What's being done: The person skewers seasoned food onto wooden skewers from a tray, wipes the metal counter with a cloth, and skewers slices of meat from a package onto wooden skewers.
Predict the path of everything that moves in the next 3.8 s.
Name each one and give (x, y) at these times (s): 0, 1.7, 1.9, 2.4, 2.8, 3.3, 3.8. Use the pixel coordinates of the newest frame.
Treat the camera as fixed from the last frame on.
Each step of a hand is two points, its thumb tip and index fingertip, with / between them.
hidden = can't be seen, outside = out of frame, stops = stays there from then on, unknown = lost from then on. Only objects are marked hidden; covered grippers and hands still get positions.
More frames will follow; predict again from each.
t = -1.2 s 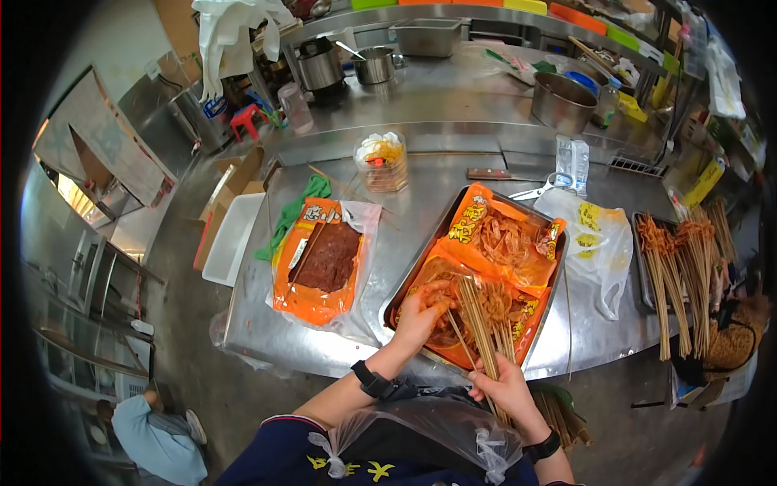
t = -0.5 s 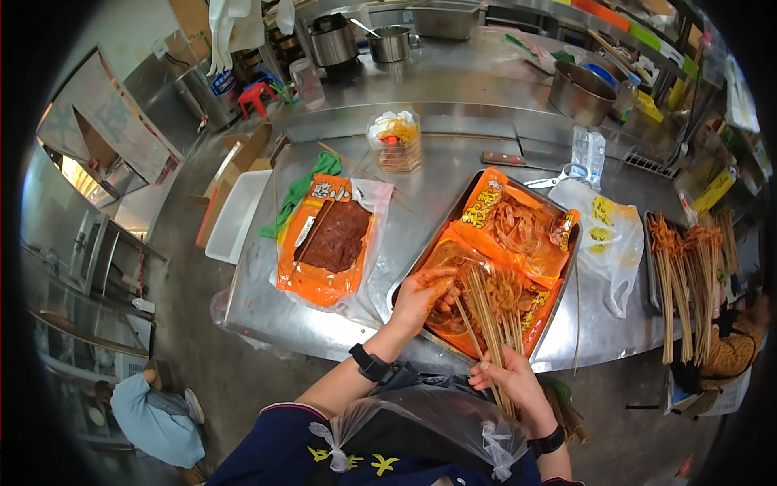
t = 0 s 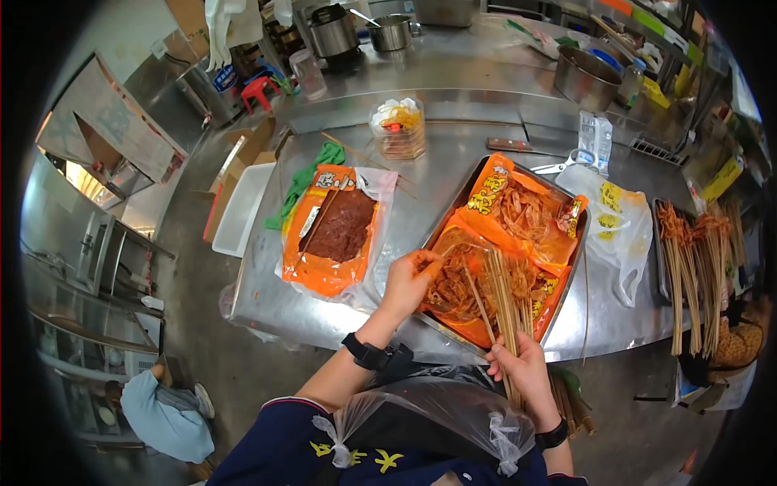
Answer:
seasoned food strip: hidden (438, 271) (437, 269) (443, 261) (451, 248) (457, 268) (459, 272)
left hand: (437, 262)/(440, 259) (450, 293)/(443, 286) (449, 285)/(442, 283) (453, 248)/(458, 248) (459, 241)/(463, 238) (468, 265)/(472, 258) (459, 252)/(468, 249)

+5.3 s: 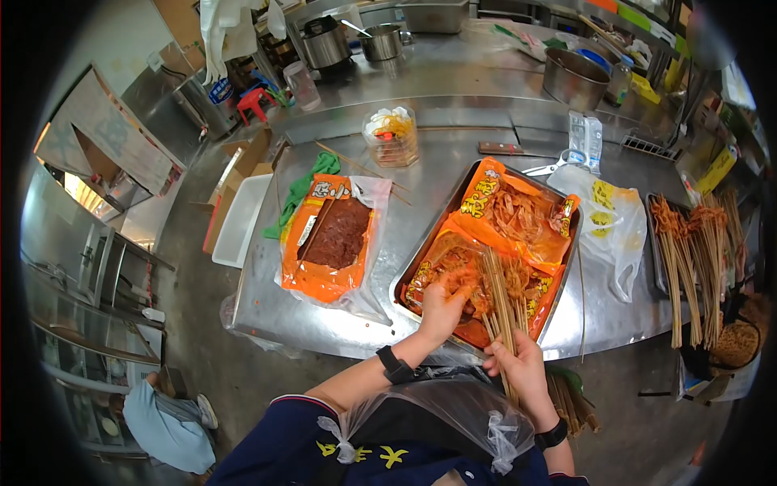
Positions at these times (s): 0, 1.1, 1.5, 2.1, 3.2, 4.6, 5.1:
left hand: (469, 282)/(471, 272) (462, 272)/(467, 274) (458, 268)/(464, 268) (454, 268)/(460, 261) (439, 284)/(430, 271) (446, 256)/(451, 255) (457, 253)/(461, 247)

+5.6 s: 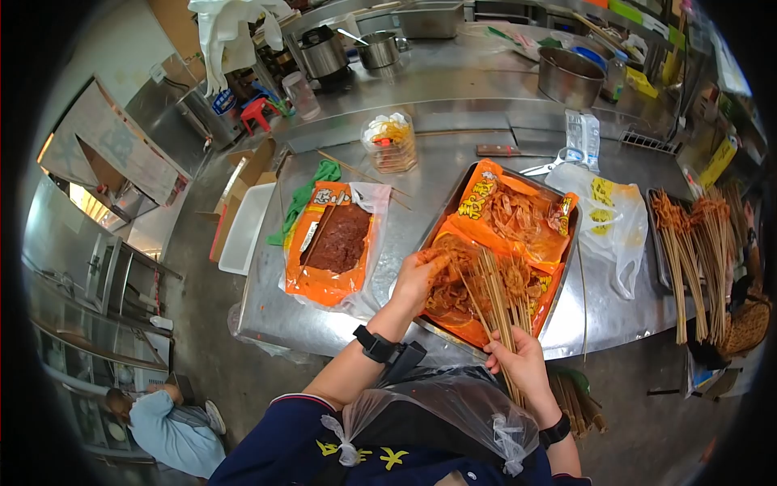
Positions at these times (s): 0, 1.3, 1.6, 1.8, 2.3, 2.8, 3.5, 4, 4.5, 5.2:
seasoned food strip: (438, 259) (445, 271) (441, 270) (443, 268) (441, 262) (437, 261) (443, 272) (447, 276) (451, 280) (470, 300)
left hand: (446, 252)/(453, 250) (457, 273)/(461, 258) (451, 273)/(455, 263) (449, 264)/(456, 257) (448, 257)/(451, 254) (445, 255)/(450, 253) (451, 268)/(455, 263) (442, 258)/(451, 258) (442, 263)/(449, 263) (469, 295)/(476, 289)

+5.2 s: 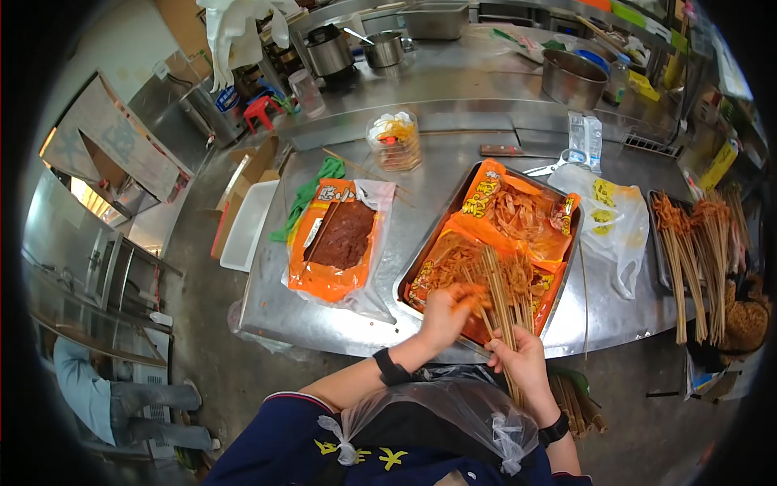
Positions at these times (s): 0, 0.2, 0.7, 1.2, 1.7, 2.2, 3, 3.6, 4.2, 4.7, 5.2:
seasoned food strip: hidden hidden hidden hidden hidden hidden (428, 269) (438, 260) (436, 253) (448, 269) (451, 274)
left hand: (473, 291)/(479, 286) (471, 285)/(477, 280) (483, 278)/(478, 272) (462, 267)/(467, 275) (465, 274)/(468, 277) (465, 267)/(467, 256) (442, 294)/(430, 278) (446, 264)/(443, 259) (448, 248)/(447, 245) (459, 267)/(459, 258) (447, 258)/(454, 255)

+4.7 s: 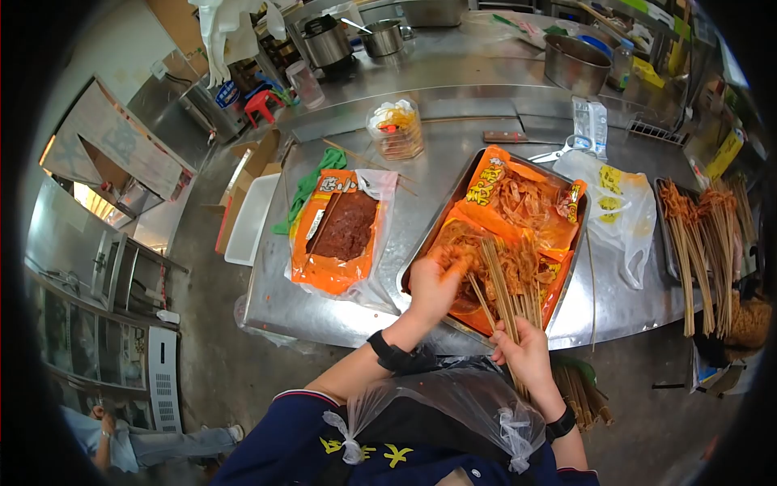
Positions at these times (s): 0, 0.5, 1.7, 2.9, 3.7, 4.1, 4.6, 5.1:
seasoned food strip: (452, 259) (455, 264) (465, 265) (437, 256) (447, 249) (452, 243) (444, 243) (459, 250)
left hand: (463, 256)/(463, 247) (451, 248)/(458, 244) (476, 269)/(475, 260) (447, 251)/(450, 253) (456, 247)/(457, 245) (458, 237)/(458, 236) (452, 232)/(455, 226) (465, 242)/(465, 237)

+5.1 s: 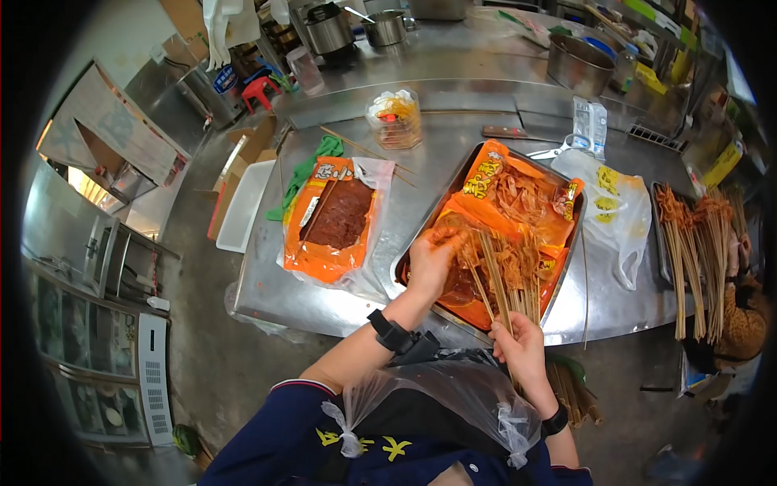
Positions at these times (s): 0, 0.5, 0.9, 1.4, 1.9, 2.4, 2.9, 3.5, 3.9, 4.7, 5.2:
bundle of wooden skewers: (504, 300) (505, 301) (505, 300) (507, 298) (513, 299) (505, 300) (507, 299) (511, 301) (517, 298) (518, 294) (533, 292)
seasoned food strip: (455, 242) (464, 254) (469, 252) (481, 277) hidden hidden hidden hidden hidden hidden hidden
left hand: (461, 234)/(462, 229) (461, 239)/(467, 237) (461, 231)/(467, 227) (478, 272)/(483, 265) (487, 261)/(485, 247) (478, 250)/(481, 252) (469, 255)/(470, 258) (470, 242)/(474, 244) (449, 237)/(456, 238) (423, 239)/(432, 242) (469, 291)/(458, 284)
right hand: (496, 323)/(495, 320) (498, 321)/(495, 319) (498, 320)/(496, 318) (498, 319)/(497, 317) (508, 321)/(510, 314) (497, 321)/(494, 316) (495, 319)/(493, 317) (500, 325)/(499, 317) (508, 321)/(505, 312) (511, 319)/(509, 309) (523, 314)/(521, 305)

